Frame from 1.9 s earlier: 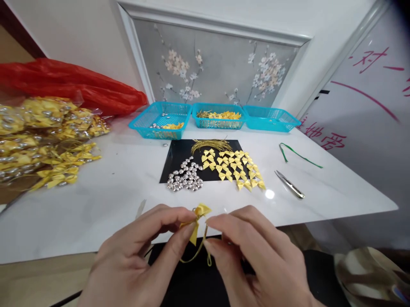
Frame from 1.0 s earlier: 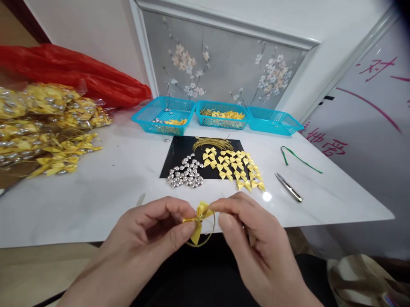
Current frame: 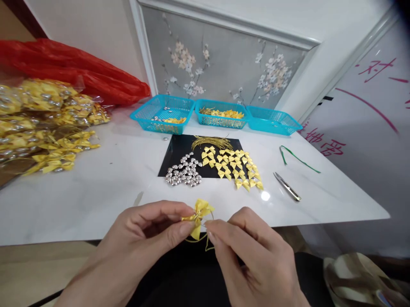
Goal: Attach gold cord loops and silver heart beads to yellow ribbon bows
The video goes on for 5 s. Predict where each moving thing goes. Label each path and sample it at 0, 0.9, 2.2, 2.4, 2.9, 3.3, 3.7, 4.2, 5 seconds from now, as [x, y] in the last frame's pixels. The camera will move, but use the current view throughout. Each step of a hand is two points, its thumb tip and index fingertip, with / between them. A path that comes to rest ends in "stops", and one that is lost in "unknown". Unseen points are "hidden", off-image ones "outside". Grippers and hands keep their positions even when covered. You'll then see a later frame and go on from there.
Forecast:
sewing needle with yellow thread: [209, 223] [208, 216] [206, 225] [206, 227] [207, 230] [206, 231] [205, 230] [206, 226] [206, 224]
left hand: [196, 222]/[191, 212] [194, 217]/[190, 209] [195, 218]/[195, 212] [195, 218]/[194, 213] [193, 222]/[188, 219] [189, 222]/[187, 220] [186, 223]/[183, 222] [195, 216]/[193, 216] [198, 216]/[194, 213]
right hand: [221, 232]/[204, 234] [220, 228]/[202, 234] [219, 225]/[201, 229] [219, 225]/[201, 225] [219, 227]/[201, 225] [220, 226]/[203, 225] [218, 223]/[202, 221] [222, 218]/[203, 220] [221, 218]/[199, 216]

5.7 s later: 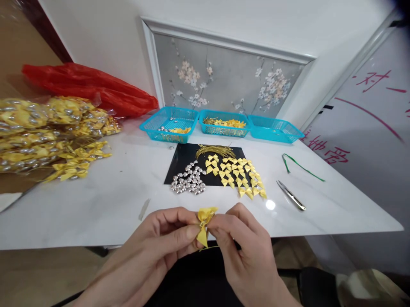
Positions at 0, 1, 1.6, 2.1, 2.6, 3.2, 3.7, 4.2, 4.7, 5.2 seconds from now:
yellow ribbon bow with gold loop and bead: [204, 223] [208, 222] [208, 220] [208, 216] [215, 229] [214, 230] [203, 215] [203, 216] [207, 218] [204, 217]
sewing needle with yellow thread: hidden [208, 238] [214, 233] [217, 233] [214, 213] [221, 217] [239, 220] [259, 223] [239, 229] [221, 235]
left hand: [202, 226]/[199, 220] [208, 224]/[202, 220] [205, 222]/[203, 205] [196, 217]/[191, 207] [218, 222]/[203, 203] [205, 226]/[205, 233] [188, 216]/[197, 220] [188, 219]/[193, 219] [188, 218]/[184, 208] [198, 212]/[196, 215]
right hand: [222, 224]/[206, 234] [221, 225]/[208, 230] [218, 213]/[217, 224] [220, 212]/[222, 222] [216, 212]/[215, 212] [220, 206]/[227, 218] unknown

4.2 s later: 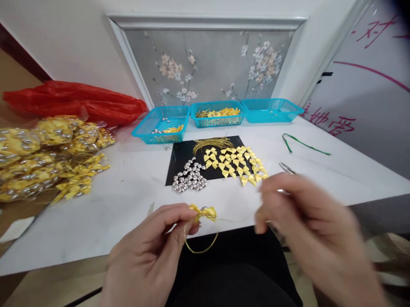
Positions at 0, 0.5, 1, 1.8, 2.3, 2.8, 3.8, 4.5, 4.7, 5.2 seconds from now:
yellow ribbon bow with gold loop and bead: [202, 213] [206, 215] [203, 214] [198, 220] [202, 222] [203, 221] [200, 215] [198, 210] [198, 210] [197, 215]
sewing needle with yellow thread: [256, 213] [238, 222] [222, 230] hidden hidden hidden hidden [218, 238] hidden hidden
left hand: [188, 219]/[193, 218] [187, 219]/[183, 208] [197, 211]/[195, 213] [196, 213]/[191, 213] [199, 215]/[194, 207] [206, 220]/[206, 215] [198, 223]/[208, 229] [198, 218]/[202, 219] [199, 222]/[203, 225] [193, 221]/[199, 226]
right hand: [277, 192]/[265, 195] [215, 215]/[219, 230] [217, 204]/[211, 214] [217, 220]/[205, 242] [208, 209]/[217, 220] [209, 211]/[216, 225] [209, 214]/[208, 227] [224, 218]/[203, 205] [215, 217]/[199, 223] [215, 214]/[206, 223]

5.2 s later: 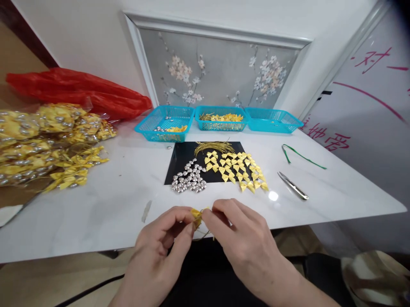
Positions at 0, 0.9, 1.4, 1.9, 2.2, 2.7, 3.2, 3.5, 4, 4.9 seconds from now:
yellow ribbon bow with gold loop and bead: [197, 217] [199, 220] [200, 222] [200, 221] [201, 223] [199, 218] [199, 220] [202, 221] [202, 216] [192, 210]
sewing needle with yellow thread: hidden hidden [212, 240] hidden hidden hidden [205, 244] [207, 242] [211, 238] [249, 188]
left hand: [193, 223]/[198, 228] [193, 221]/[197, 229] [197, 224]/[200, 233] [193, 224]/[198, 232] [196, 222]/[199, 230] [194, 226]/[203, 228] [195, 223]/[202, 228] [195, 226]/[205, 230] [195, 224]/[203, 226] [186, 216]/[183, 216]
right hand: [216, 217]/[205, 225] [215, 222]/[209, 233] [212, 222]/[206, 231] [223, 218]/[204, 221] [220, 222]/[212, 232] [217, 224]/[201, 219] [217, 221]/[203, 225] [211, 220]/[194, 221] [220, 199]/[222, 203] [264, 176]/[262, 175]

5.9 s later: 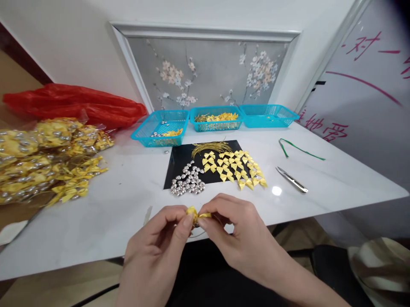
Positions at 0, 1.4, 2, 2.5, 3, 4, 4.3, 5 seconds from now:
yellow ribbon bow with gold loop and bead: [196, 216] [196, 215] [194, 218] [176, 214] [172, 207] [204, 218] [199, 220] [199, 222]
metal thread snips: [293, 180] [293, 180] [293, 180] [293, 180] [293, 180] [272, 194] [219, 234] [220, 229]
left hand: [193, 216]/[192, 223] [183, 221]/[184, 225] [196, 215]/[189, 214] [177, 213]/[167, 213] [175, 207]/[166, 206] [200, 223]/[192, 215] [196, 229]/[189, 220] [196, 229]/[190, 223]
right hand: [202, 218]/[197, 228] [199, 217]/[203, 218] [205, 213]/[197, 226] [278, 204]/[266, 187] unknown

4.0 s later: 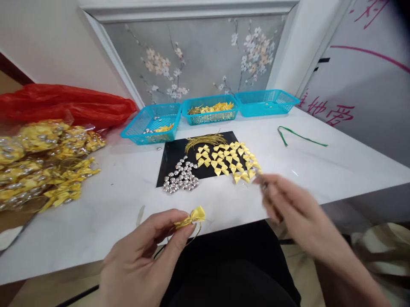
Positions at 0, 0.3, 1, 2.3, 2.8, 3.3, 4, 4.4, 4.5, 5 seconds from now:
yellow ribbon bow with gold loop and bead: [191, 219] [185, 223] [185, 224] [183, 219] [191, 225] [196, 207] [189, 216] [184, 214] [184, 213] [175, 219]
metal thread snips: [265, 188] [201, 240] [201, 235] [272, 166] [280, 173] stops
left hand: [186, 225]/[179, 217] [181, 232]/[174, 223] [182, 233]/[175, 226] [184, 222]/[179, 210] [192, 228]/[188, 207] [165, 225]/[162, 210] [181, 220]/[178, 215] [180, 218]/[175, 215] [180, 218]/[175, 216] [175, 222]/[163, 220]
right hand: [269, 185]/[256, 185] [211, 248]/[194, 233] [212, 241]/[197, 223] [277, 170]/[272, 166] [199, 223]/[192, 226] [203, 211]/[199, 196] [203, 225]/[203, 219] [198, 217]/[192, 227] [198, 214]/[192, 224] [185, 230]/[185, 214]

